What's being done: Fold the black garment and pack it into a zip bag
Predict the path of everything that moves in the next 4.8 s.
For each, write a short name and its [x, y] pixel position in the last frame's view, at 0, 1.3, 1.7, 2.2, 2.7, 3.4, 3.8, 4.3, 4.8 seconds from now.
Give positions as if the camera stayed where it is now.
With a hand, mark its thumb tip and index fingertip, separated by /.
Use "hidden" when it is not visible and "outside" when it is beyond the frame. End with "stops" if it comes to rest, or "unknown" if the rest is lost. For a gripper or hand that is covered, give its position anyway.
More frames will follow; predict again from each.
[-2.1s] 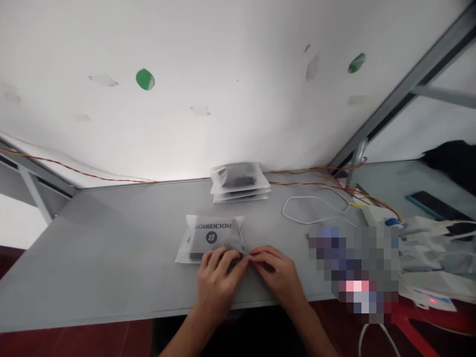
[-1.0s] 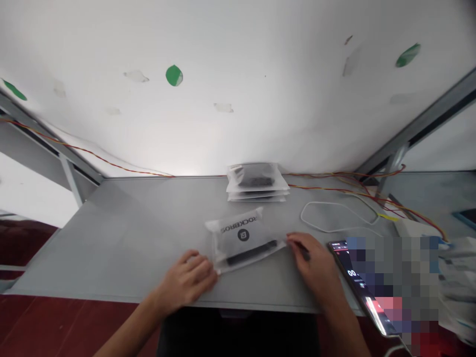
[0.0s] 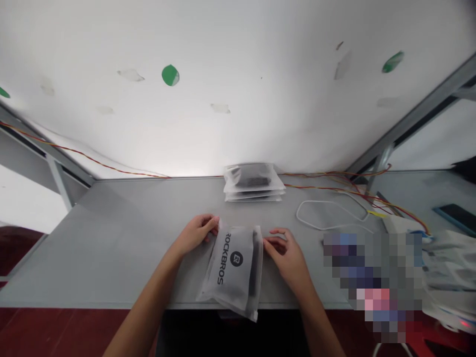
frosted zip bag with logo: [233, 268] [245, 258] [237, 251] [192, 209] [196, 192] stops
black fabric balaclava: [237, 268] [271, 240] [270, 243] [266, 250] [267, 250] [270, 246] [264, 252] [231, 249] [262, 246]
left hand: [223, 216]/[220, 229] [234, 266]/[224, 249] [213, 260]/[217, 236] [170, 206]/[159, 187] [183, 213]/[196, 207] [257, 254]/[245, 227] [246, 246]/[236, 226] [215, 244]/[205, 231] [247, 253]/[254, 240]
right hand: [262, 238]/[264, 235] [282, 245]/[292, 230] [280, 243]/[284, 221] [291, 242]/[294, 222] [281, 247]/[281, 228] [297, 244]/[294, 230] [285, 247]/[278, 234] [273, 247]/[268, 239] [323, 248]/[314, 238]

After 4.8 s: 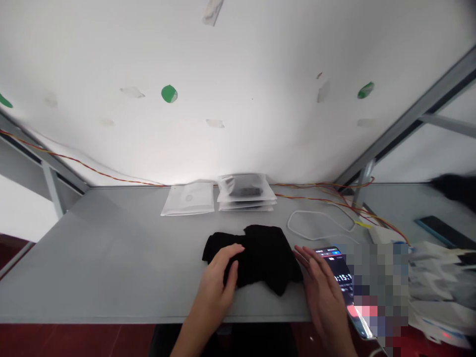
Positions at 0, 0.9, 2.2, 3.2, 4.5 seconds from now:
black fabric balaclava: [253, 257] [245, 254] [229, 260] [230, 281] [214, 272]
left hand: [238, 264]/[245, 250] [203, 274]/[198, 246] [188, 316]/[188, 305] [159, 279]/[158, 295] [179, 277]/[188, 252]
right hand: [311, 258]/[303, 248] [294, 255]/[294, 246] [255, 293]/[248, 259] [287, 260]/[272, 248] [244, 283]/[248, 252]

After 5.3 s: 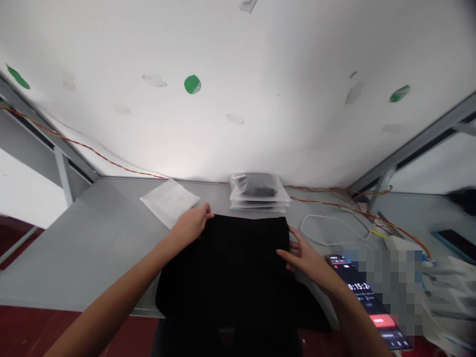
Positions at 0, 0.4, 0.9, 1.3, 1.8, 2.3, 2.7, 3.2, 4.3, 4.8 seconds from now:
left hand: [211, 213]/[209, 216] [208, 252]/[196, 262] [197, 287]/[195, 285] [188, 264]/[200, 265] [202, 231]/[200, 234] [202, 240]/[199, 241] [208, 243]/[210, 243] [205, 232]/[209, 236] [200, 226]/[214, 225] [219, 229]/[223, 218]
right hand: [277, 247]/[282, 224] [287, 255]/[292, 236] [300, 281]/[298, 254] [302, 280]/[297, 255] [291, 281]/[285, 256] [294, 279]/[288, 256] [273, 261]/[269, 245] [281, 268]/[275, 259] [287, 230]/[291, 214] [274, 230]/[278, 209]

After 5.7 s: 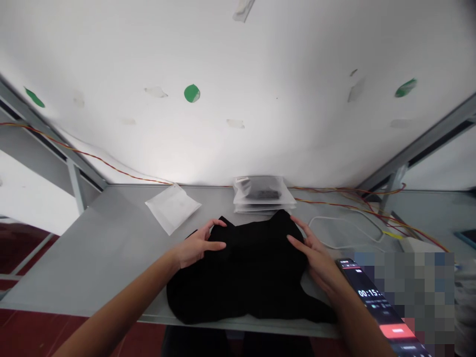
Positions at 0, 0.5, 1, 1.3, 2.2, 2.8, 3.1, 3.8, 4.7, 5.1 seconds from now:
black fabric balaclava: [242, 270] [243, 272] [244, 278] [237, 280] [238, 269] [241, 279] [249, 280] [242, 276] [249, 276] [249, 276]
left hand: [225, 245]/[226, 226] [230, 240]/[231, 225] [225, 227]/[223, 214] [233, 216]/[230, 208] [216, 214]/[215, 209] [224, 223]/[227, 220] [232, 250]/[237, 233] [185, 244]/[184, 239] [224, 292]/[231, 262] [216, 250]/[222, 233]

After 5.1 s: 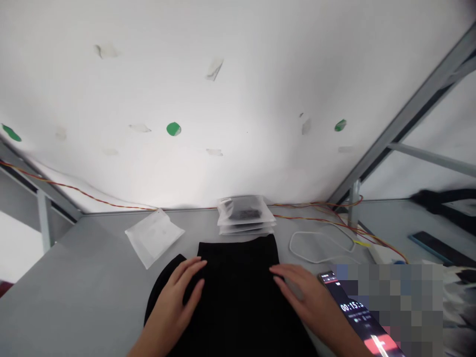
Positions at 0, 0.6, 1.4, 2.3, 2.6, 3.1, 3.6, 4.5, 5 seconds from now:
frosted zip bag with white label: [245, 210] [245, 216] [234, 277] [248, 286] [248, 288] [247, 300] [252, 300] [211, 299] [185, 287]
black fabric balaclava: [245, 210] [246, 217] [237, 278] [249, 289] [250, 291] [248, 305] [255, 304] [255, 330] hidden
left hand: [201, 280]/[207, 260] [223, 221]/[222, 212] [275, 313]/[276, 307] [235, 253]/[236, 257] [252, 256]/[245, 259] [246, 268]/[248, 261] [239, 260]/[233, 272] [166, 302]/[163, 284] [129, 303]/[126, 273]
right hand: [276, 277]/[267, 267] [270, 224]/[266, 221] [279, 307]/[277, 311] [289, 313]/[285, 312] [283, 295]/[278, 278] [266, 288]/[261, 284] [275, 294]/[270, 279] [274, 292]/[272, 272] [205, 290]/[205, 281]

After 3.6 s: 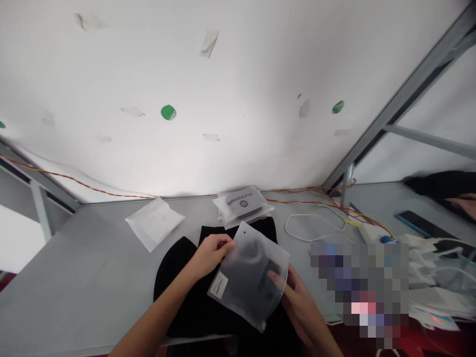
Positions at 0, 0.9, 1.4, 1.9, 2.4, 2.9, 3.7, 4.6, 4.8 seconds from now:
frosted zip bag with white label: [250, 275] [212, 276] [187, 267] [158, 229] [177, 217] [178, 212] stops
black fabric balaclava: [253, 278] [252, 300] hidden hidden hidden [265, 306] [279, 291] [234, 277] [227, 284]
left hand: [237, 240]/[232, 251] [170, 279]/[166, 264] [135, 281]/[129, 255] [134, 216]/[133, 212] [148, 225]/[148, 217] [238, 280]/[243, 272] [282, 283]/[272, 270] [204, 286]/[207, 272] [162, 294]/[153, 280]
right hand: [271, 267]/[267, 256] [270, 266]/[269, 250] [206, 267]/[206, 260] [154, 254]/[166, 230] [185, 207]/[187, 197] [289, 273]/[287, 260] [297, 260]/[291, 256] [256, 264]/[256, 243] [271, 258]/[269, 240]

